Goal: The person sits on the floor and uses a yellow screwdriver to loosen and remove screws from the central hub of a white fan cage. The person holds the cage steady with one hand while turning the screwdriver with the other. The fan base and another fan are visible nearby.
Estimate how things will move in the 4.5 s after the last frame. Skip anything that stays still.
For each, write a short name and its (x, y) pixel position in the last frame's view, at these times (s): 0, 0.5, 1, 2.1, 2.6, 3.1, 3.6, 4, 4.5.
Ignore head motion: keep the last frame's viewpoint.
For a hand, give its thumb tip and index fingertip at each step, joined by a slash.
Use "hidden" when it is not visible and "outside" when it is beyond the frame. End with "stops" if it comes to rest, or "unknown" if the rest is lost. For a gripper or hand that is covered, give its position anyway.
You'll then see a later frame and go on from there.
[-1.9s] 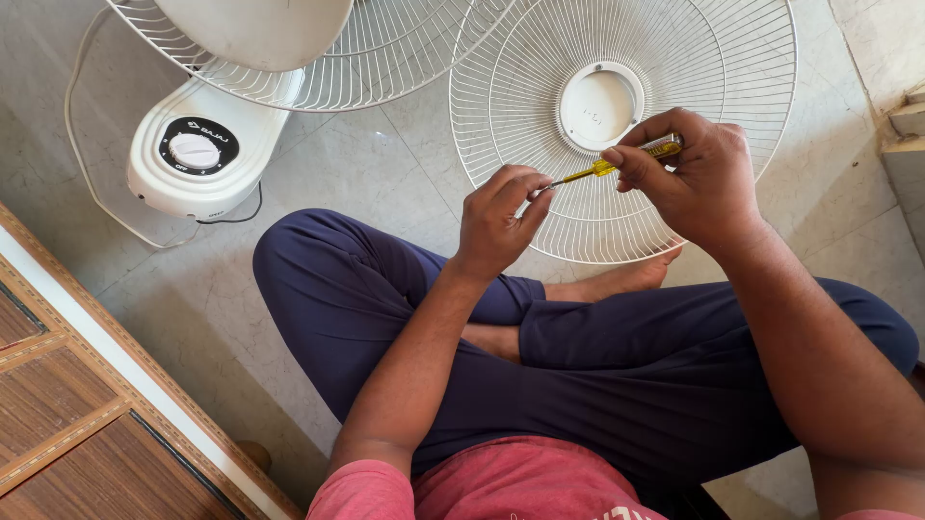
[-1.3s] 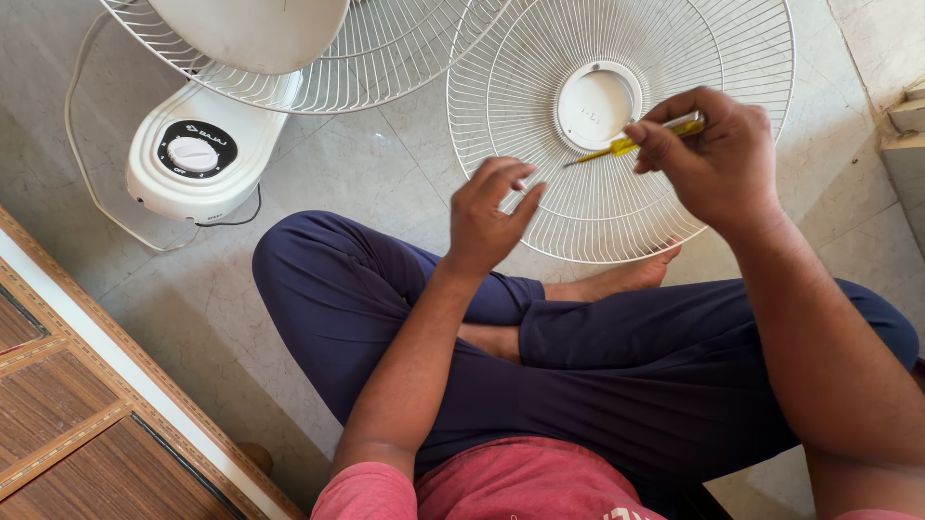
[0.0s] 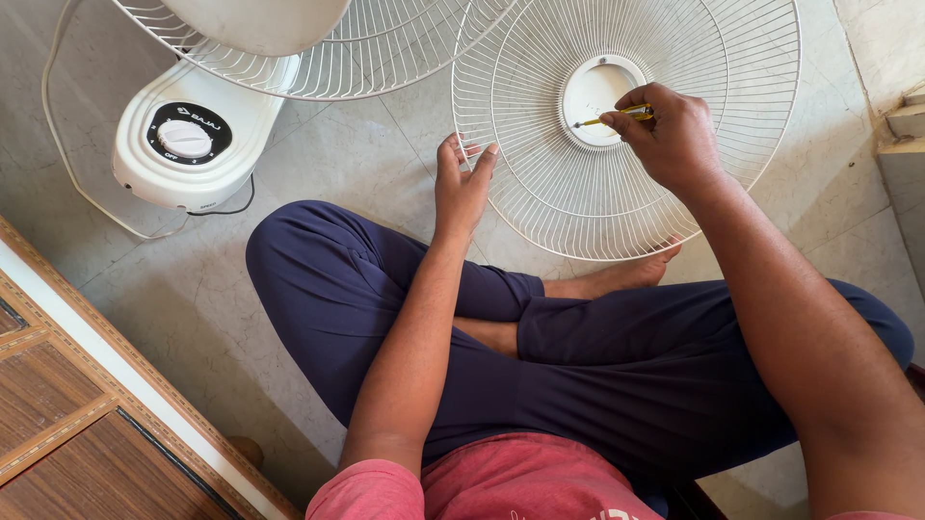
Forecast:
yellow screwdriver: (619, 117) (614, 119) (615, 117) (614, 122) (611, 125) (610, 127) stops
right hand: (605, 119)/(625, 110) (599, 124)/(621, 112) (612, 116)/(628, 109) (610, 113)/(632, 113) (595, 123)/(625, 121) (613, 138)/(616, 120) (606, 140)/(626, 137) (600, 136)/(638, 155) (600, 137)/(617, 134)

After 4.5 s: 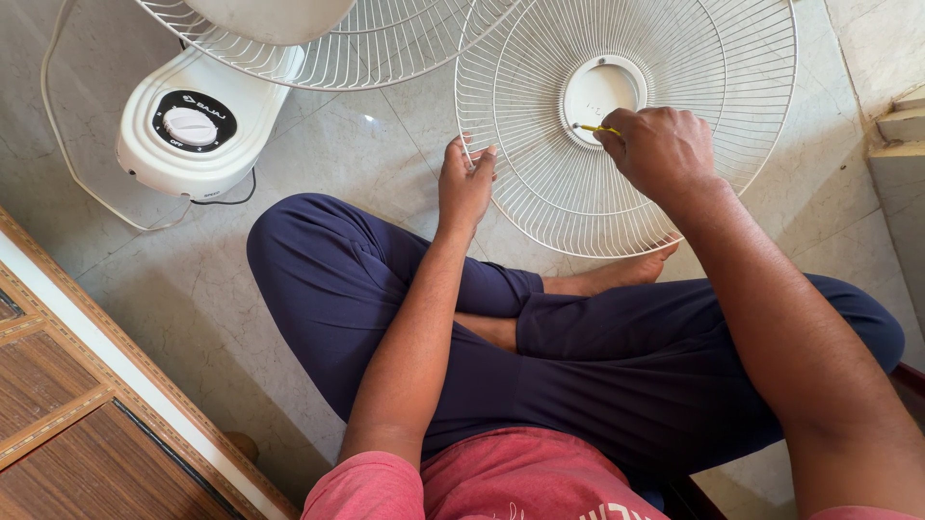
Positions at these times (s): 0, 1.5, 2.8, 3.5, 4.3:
yellow screwdriver: (603, 130) (629, 102) (602, 104) (602, 121) (598, 124)
left hand: (492, 149)/(470, 136) (510, 164)/(491, 130) (488, 129)/(552, 127) (491, 127)/(562, 127) (489, 127)/(562, 123)
right hand: (598, 137)/(614, 134) (637, 109)/(652, 109) (587, 129)/(593, 126) (587, 141)/(609, 126) (586, 140)/(602, 128)

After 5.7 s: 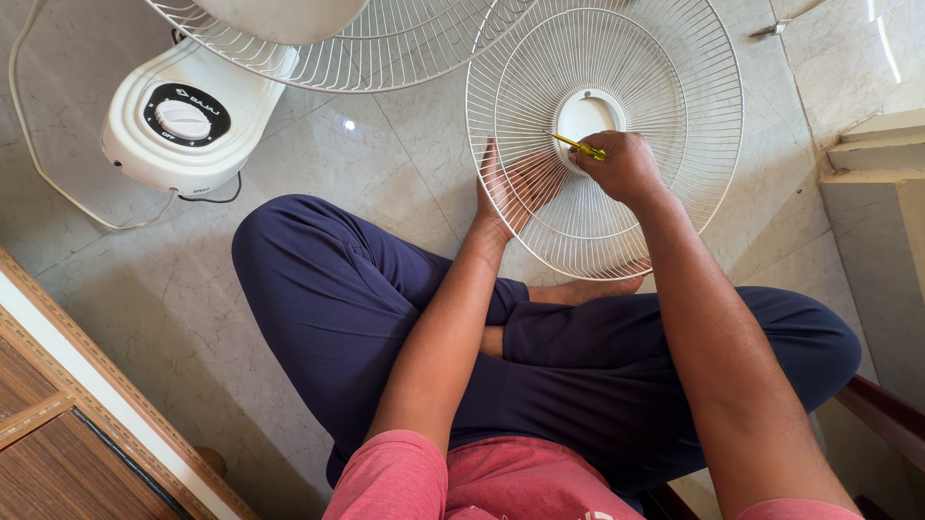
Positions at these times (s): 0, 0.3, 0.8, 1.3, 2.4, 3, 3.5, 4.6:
yellow screwdriver: (581, 146) (581, 145) (580, 143) (578, 142) (578, 138) (584, 133) (577, 133) (607, 146)
right hand: (571, 157)/(581, 146) (570, 157)/(582, 146) (569, 157)/(583, 149) (571, 155)/(583, 149) (571, 153)/(584, 143) (574, 154)/(588, 152) (570, 149)/(584, 141) (620, 152)/(627, 144)

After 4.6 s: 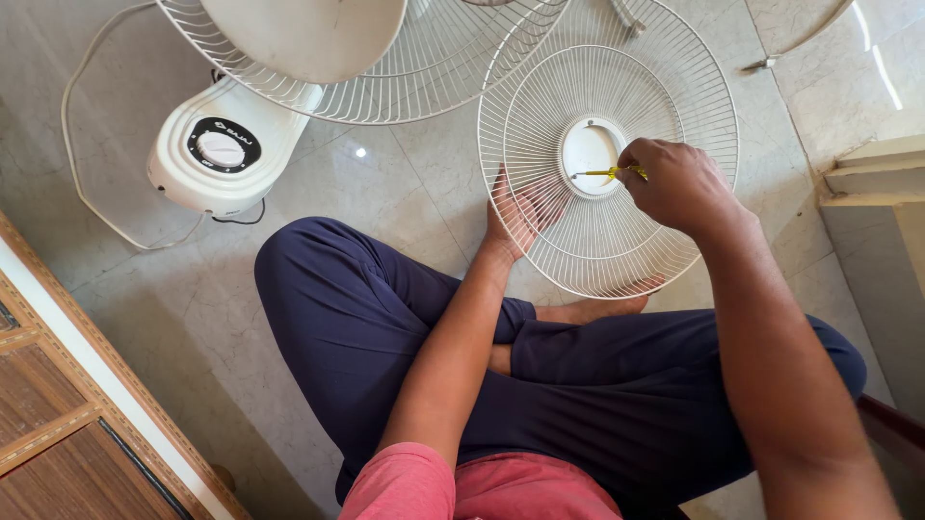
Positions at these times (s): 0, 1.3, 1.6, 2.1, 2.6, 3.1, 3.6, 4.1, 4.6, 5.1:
yellow screwdriver: (611, 172) (602, 176) (602, 176) (603, 176) (595, 175) (597, 176) (600, 176) (595, 177) (581, 166) (583, 169)
right hand: (624, 177)/(631, 171) (610, 177)/(616, 176) (608, 174)/(618, 180) (602, 183)/(609, 176) (598, 176)/(603, 170) (597, 179)/(617, 192) (596, 184)/(606, 180) (597, 172)/(619, 192) (571, 183)/(583, 169) (574, 179)/(586, 174)

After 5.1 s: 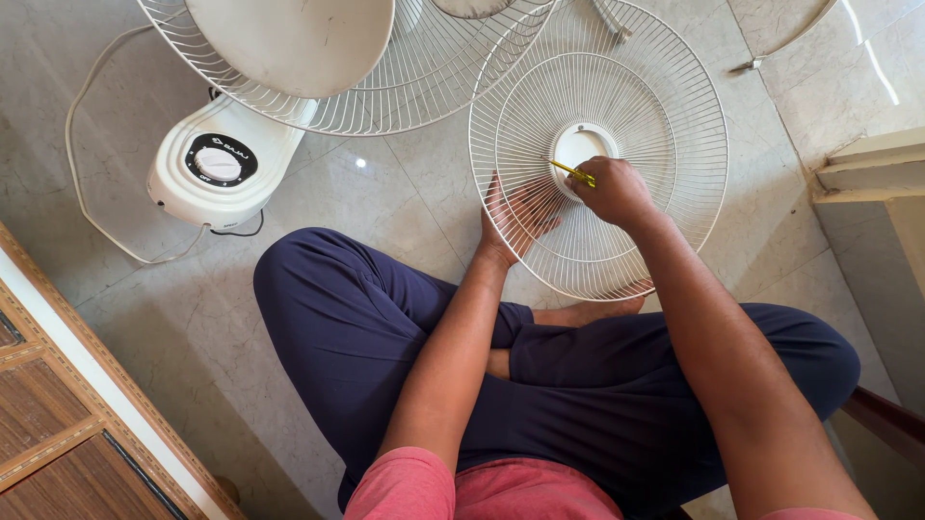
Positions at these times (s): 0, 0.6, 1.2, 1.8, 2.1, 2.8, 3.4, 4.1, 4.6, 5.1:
yellow screwdriver: (575, 173) (561, 177) (536, 186) (556, 176) (602, 159) (591, 180) (583, 182) (581, 184) (588, 178) (600, 178)
white wire fan cage: (590, 159) (588, 158) (578, 166) (570, 167) (572, 165) (572, 159) (577, 159) (577, 161) (579, 159) (585, 156)
left hand: (493, 173)/(540, 173) (492, 175)/(542, 177) (438, 186)/(481, 178) (444, 177)/(480, 173) (480, 186)/(481, 164) (490, 192)/(485, 161) (484, 191)/(473, 161) (483, 194)/(471, 164) (473, 179)/(481, 166) (496, 169)/(516, 173)
right hand: (567, 184)/(579, 178) (567, 191)/(574, 186) (549, 195)/(558, 189) (544, 187)/(561, 176) (604, 170)/(609, 148) (600, 190)/(598, 173) (589, 191)/(590, 180) (580, 193)/(595, 191) (596, 188)/(592, 175) (602, 187)/(605, 175)

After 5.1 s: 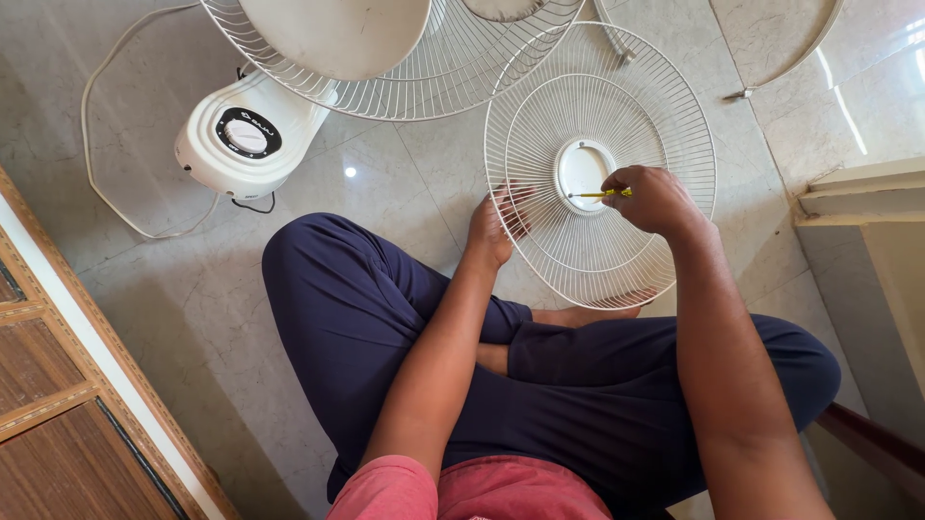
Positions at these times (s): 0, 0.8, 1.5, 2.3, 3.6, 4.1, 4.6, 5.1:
yellow screwdriver: (604, 194) (617, 186) (608, 195) (585, 185) (581, 207) (593, 195) (589, 189) (584, 189)
small metal screw: (571, 195) (588, 181) (579, 188) (563, 166) (552, 177) (565, 180) (556, 185) (551, 187)
left hand: (504, 179)/(522, 185) (478, 179)/(540, 181) (481, 178)/(546, 184) (472, 180)/(529, 176) (483, 175)/(537, 177) (485, 174)/(534, 176) (478, 175)/(532, 183) (477, 176)/(535, 185)
right hand: (606, 202)/(608, 191) (628, 194)/(631, 190) (617, 198)/(620, 195) (594, 188)/(591, 189) (583, 199)/(576, 201) (600, 200)/(596, 200) (593, 190)/(595, 187) (590, 191)/(592, 189)

